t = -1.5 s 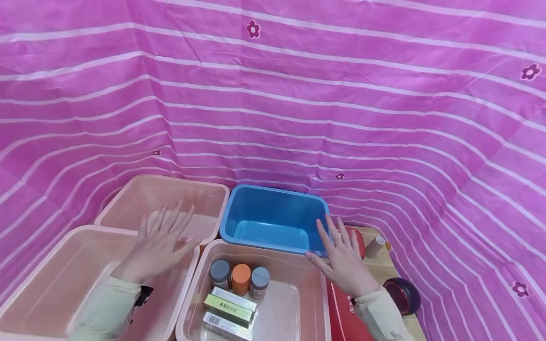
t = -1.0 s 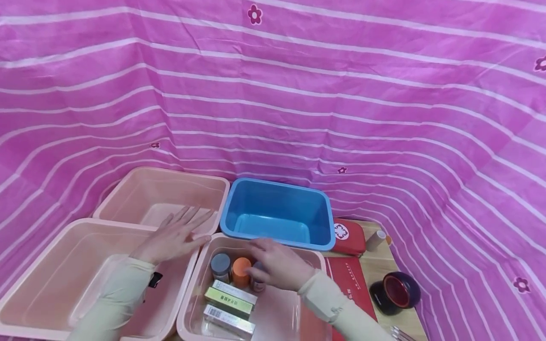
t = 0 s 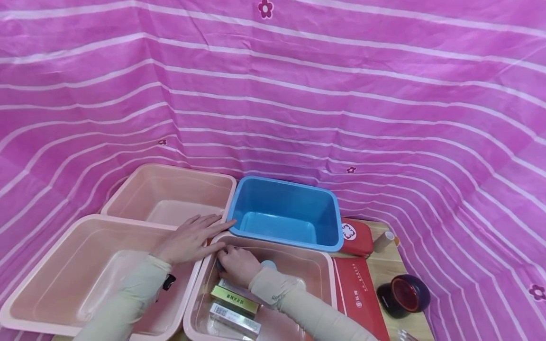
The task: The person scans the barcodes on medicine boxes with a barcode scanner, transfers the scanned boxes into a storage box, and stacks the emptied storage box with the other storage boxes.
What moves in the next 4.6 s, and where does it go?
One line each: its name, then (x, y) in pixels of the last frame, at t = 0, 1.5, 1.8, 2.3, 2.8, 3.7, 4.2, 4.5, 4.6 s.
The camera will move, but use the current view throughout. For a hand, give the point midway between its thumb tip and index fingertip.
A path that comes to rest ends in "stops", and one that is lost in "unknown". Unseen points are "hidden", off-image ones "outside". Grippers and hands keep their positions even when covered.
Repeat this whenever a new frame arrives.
dark gray-capped medicine bottle: (221, 264) (363, 258) (376, 272) (396, 287) (400, 292) (355, 240) (284, 205) (265, 201) (263, 202)
right hand: (213, 266) (366, 258) (381, 276) (400, 290) (403, 294) (358, 237) (279, 198) (259, 197) (256, 198)

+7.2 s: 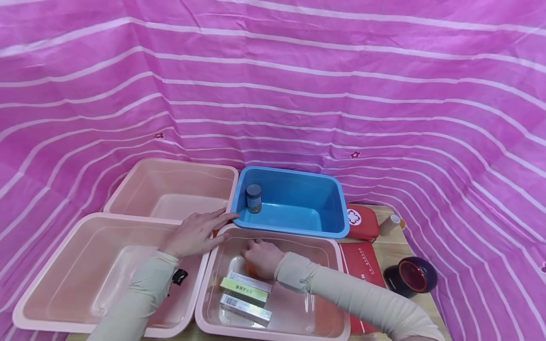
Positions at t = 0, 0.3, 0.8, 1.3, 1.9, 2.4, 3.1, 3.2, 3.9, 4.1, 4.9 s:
orange medicine bottle: (251, 264) (250, 263) (260, 247) (298, 235) (370, 243) (411, 271) (416, 279) (415, 278) (388, 241) (364, 223) (280, 200)
right hand: (244, 267) (243, 268) (252, 244) (295, 231) (372, 244) (411, 266) (423, 274) (422, 273) (392, 235) (367, 217) (273, 195)

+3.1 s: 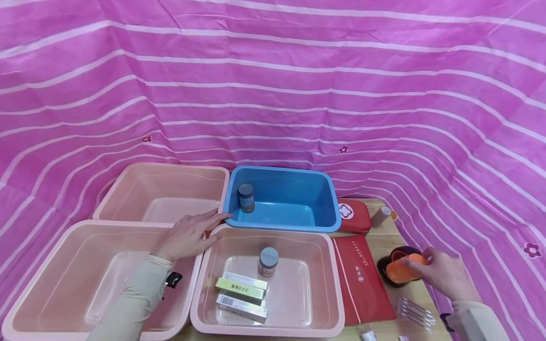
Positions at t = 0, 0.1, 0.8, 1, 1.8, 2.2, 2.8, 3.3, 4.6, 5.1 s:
orange medicine bottle: (406, 268) (405, 267) (377, 232) (353, 216) (271, 198) (264, 197) stops
right hand: (412, 263) (412, 262) (380, 226) (355, 210) (263, 193) (255, 194) (258, 194) (253, 191) (260, 264) (258, 261)

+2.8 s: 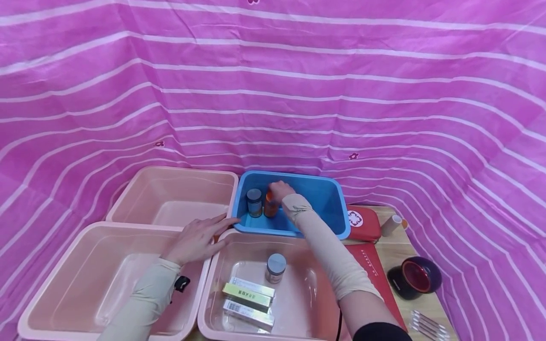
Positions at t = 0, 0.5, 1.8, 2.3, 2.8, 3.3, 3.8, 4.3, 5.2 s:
light gray-capped medicine bottle: (276, 268) (276, 268) (274, 268) (274, 269) (275, 268) (301, 264) (346, 258) (385, 265) (415, 279)
right hand: (266, 199) (261, 196) (268, 269) (266, 266) (266, 272) (299, 264) (349, 260) (389, 265) (416, 275)

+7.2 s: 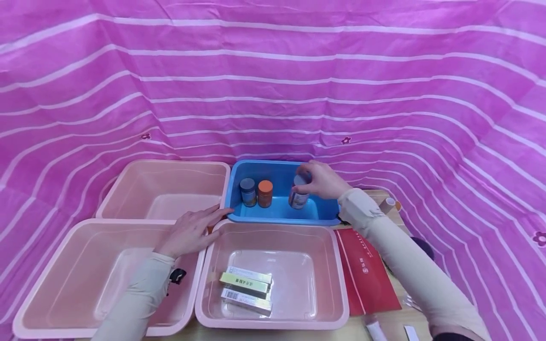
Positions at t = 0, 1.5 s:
light gray-capped medicine bottle: (300, 191) (278, 195)
right hand: (291, 182) (261, 189)

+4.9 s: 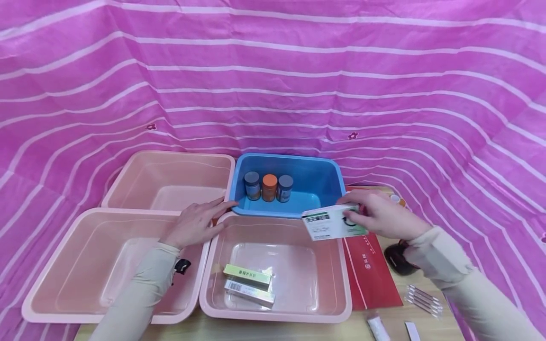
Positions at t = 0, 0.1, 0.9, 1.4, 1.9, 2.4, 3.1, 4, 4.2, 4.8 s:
white medicine box with green markings: (334, 223) (348, 219) (398, 247) (392, 258) (391, 258) (392, 251) (332, 203) (207, 172) (200, 173) (207, 194)
right hand: (338, 213) (354, 212) (405, 250) (399, 262) (399, 262) (400, 253) (341, 205) (208, 166) (199, 167) (201, 166)

